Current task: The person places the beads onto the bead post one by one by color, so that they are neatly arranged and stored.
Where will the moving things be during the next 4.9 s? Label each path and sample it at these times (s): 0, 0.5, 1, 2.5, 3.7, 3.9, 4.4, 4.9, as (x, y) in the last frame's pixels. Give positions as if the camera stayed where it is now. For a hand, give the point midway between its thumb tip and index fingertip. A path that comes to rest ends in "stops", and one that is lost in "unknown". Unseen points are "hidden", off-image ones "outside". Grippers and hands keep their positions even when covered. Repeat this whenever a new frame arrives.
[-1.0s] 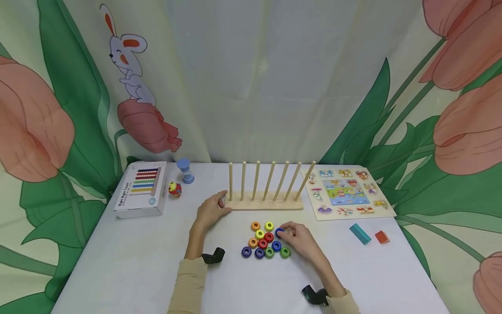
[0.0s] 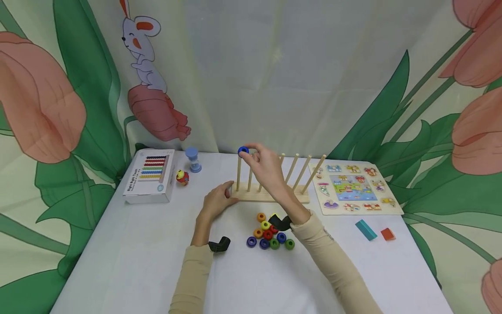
blue wooden bead: (243, 151) (241, 157) (237, 189) stops
blue wooden bead: (282, 237) (282, 237) (282, 237) (258, 179) (238, 185) stops
yellow wooden bead: (273, 216) (273, 216) (273, 216) (273, 216) (273, 216) (274, 218) (272, 208) (265, 171)
right hand: (244, 150) (241, 154) (273, 202) (260, 180) (269, 196) (275, 210) (274, 209) (267, 172)

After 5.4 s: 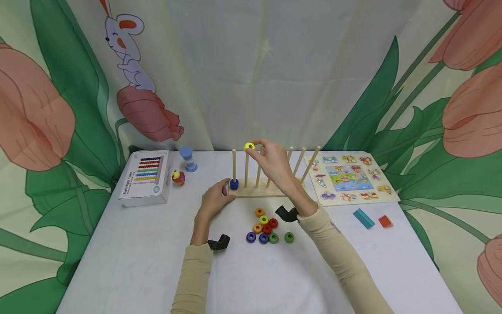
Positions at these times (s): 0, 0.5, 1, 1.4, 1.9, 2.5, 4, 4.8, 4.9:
yellow wooden bead: (249, 147) (246, 186) stops
yellow wooden bead: (264, 220) (264, 220) (264, 220) (263, 219) (260, 195) (251, 146) (246, 182) stops
red wooden bead: (273, 222) (273, 222) (273, 222) (273, 222) (273, 222) (273, 222) (273, 222) (269, 162) (269, 149)
right hand: (250, 146) (256, 169) (265, 213) (265, 221) (263, 196) (253, 146) (275, 223) (272, 162) (272, 151)

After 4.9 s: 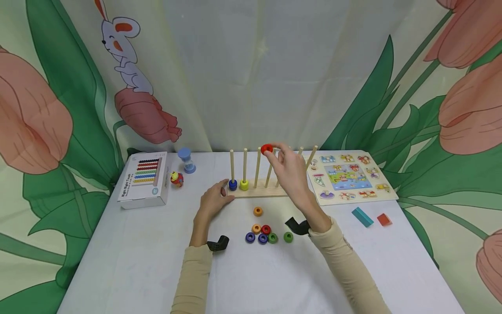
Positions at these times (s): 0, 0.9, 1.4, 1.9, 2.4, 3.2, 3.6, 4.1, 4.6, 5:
red wooden bead: (267, 149) (255, 186) stops
red wooden bead: (266, 229) (266, 229) (265, 229) (264, 211) (267, 150) (255, 182) stops
green wooden bead: (288, 237) (288, 237) (288, 237) (288, 237) (288, 237) (288, 237) (288, 237) (288, 233) (278, 179) (276, 145)
right hand: (269, 151) (267, 188) (267, 231) (266, 212) (269, 152) (271, 168) (282, 212) (287, 235) (280, 181) (277, 146)

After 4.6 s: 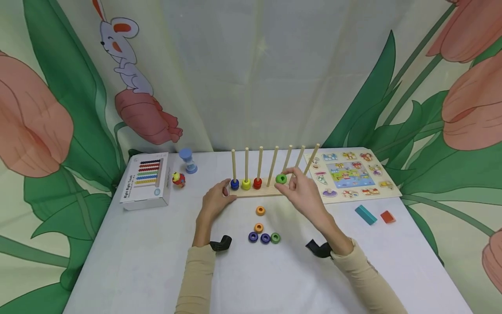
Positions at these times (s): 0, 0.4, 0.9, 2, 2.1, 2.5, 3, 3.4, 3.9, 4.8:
green wooden bead: (281, 179) (278, 144) (269, 184) stops
green wooden bead: (275, 238) (275, 238) (275, 238) (276, 224) (277, 214) (281, 153) (277, 147) (269, 181) stops
purple wooden bead: (265, 238) (265, 238) (265, 238) (265, 238) (265, 238) (265, 238) (265, 238) (265, 238) (266, 238) (291, 152)
right hand: (282, 180) (279, 145) (280, 150) (277, 227) (277, 217) (282, 156) (279, 147) (277, 180) (265, 238) (292, 152)

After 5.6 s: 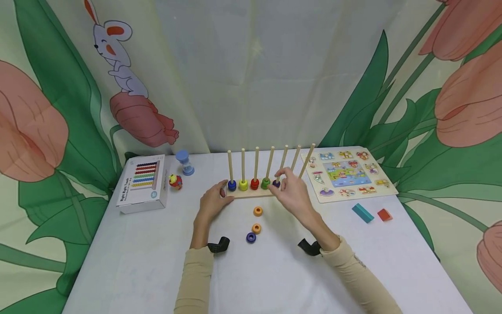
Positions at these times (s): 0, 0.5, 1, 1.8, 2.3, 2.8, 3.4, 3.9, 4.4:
purple wooden bead: (251, 237) (251, 237) (261, 204) (288, 144) (277, 180) stops
orange wooden bead: (258, 211) (258, 211) (258, 211) (258, 211) (258, 211) (257, 210) (281, 170) (300, 145) (287, 183)
right hand: (274, 182) (253, 240) (263, 206) (291, 146) (275, 186) (260, 213) (284, 171) (304, 144) (281, 186)

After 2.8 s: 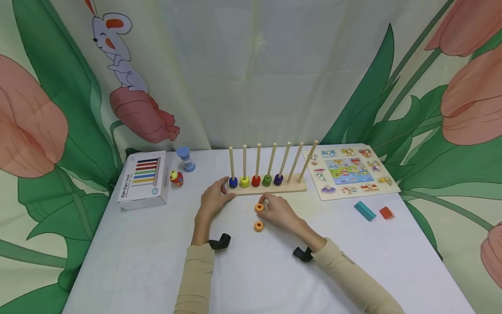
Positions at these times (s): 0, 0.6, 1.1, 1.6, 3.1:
orange wooden bead: (259, 208) (283, 168) (303, 142) (289, 181) (289, 181)
orange wooden bead: (258, 226) (258, 226) (258, 226) (258, 226) (304, 141)
right hand: (261, 210) (286, 169) (306, 142) (283, 184) (304, 143)

